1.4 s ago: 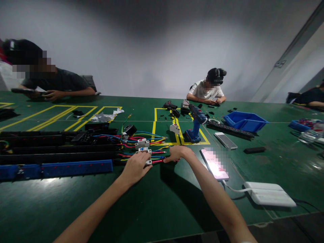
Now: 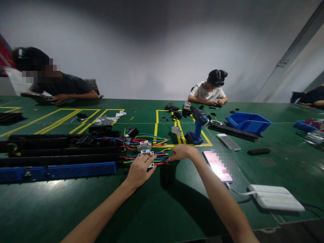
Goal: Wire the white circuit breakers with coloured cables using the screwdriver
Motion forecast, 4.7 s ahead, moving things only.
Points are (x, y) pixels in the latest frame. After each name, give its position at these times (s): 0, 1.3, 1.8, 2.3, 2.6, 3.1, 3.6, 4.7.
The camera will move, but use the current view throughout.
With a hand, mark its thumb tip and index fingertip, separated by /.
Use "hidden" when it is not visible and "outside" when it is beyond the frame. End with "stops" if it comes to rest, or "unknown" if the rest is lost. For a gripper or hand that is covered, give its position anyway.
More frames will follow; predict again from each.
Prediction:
blue cordless screwdriver: (198, 126) hidden (198, 125) (199, 126) (199, 128) (203, 122) (200, 129) (163, 206)
left hand: (154, 165)/(156, 157) (154, 165)/(154, 162) (154, 165)/(154, 162) (154, 165)/(155, 163) (154, 165)/(155, 163) (154, 165)/(154, 162) (154, 166)/(153, 165) (152, 164)/(153, 165)

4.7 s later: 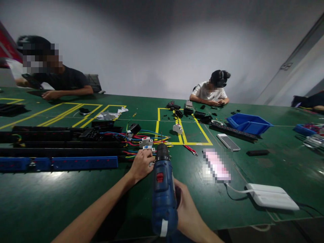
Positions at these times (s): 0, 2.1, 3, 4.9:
blue cordless screwdriver: (165, 199) (137, 213) (139, 208) hidden
right hand: (154, 222)/(165, 177) (125, 214)/(122, 214) (120, 218)/(123, 217) unknown

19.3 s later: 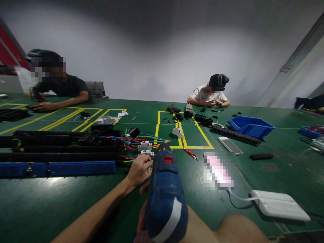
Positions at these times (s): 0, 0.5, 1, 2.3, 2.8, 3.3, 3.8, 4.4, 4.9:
blue cordless screwdriver: hidden (218, 148) (222, 121) (207, 130) stops

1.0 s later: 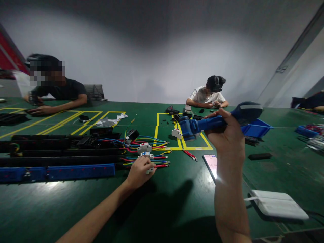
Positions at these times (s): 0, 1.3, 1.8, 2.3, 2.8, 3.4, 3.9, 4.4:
blue cordless screwdriver: (219, 122) (205, 131) stops
white circuit breaker with red cables: (150, 170) (149, 171) (149, 171) (149, 170) (149, 167) (147, 165) (148, 166) (145, 166)
left hand: (154, 167)/(155, 166) (155, 167)/(156, 166) (155, 167)/(156, 166) (155, 168)/(156, 166) (155, 168)/(155, 158) (153, 167)/(152, 157) (145, 165)/(150, 158) (132, 166)/(137, 157)
right hand: (219, 109)/(223, 112) (198, 127)/(206, 125) (195, 130)/(204, 127) (201, 131)/(212, 125) (202, 132)/(218, 124) (225, 124)/(225, 113) (173, 153)/(171, 152) (163, 167)/(163, 160)

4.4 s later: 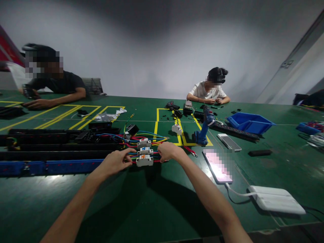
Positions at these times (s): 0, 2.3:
left hand: (132, 161)/(137, 152) (122, 145)/(123, 143)

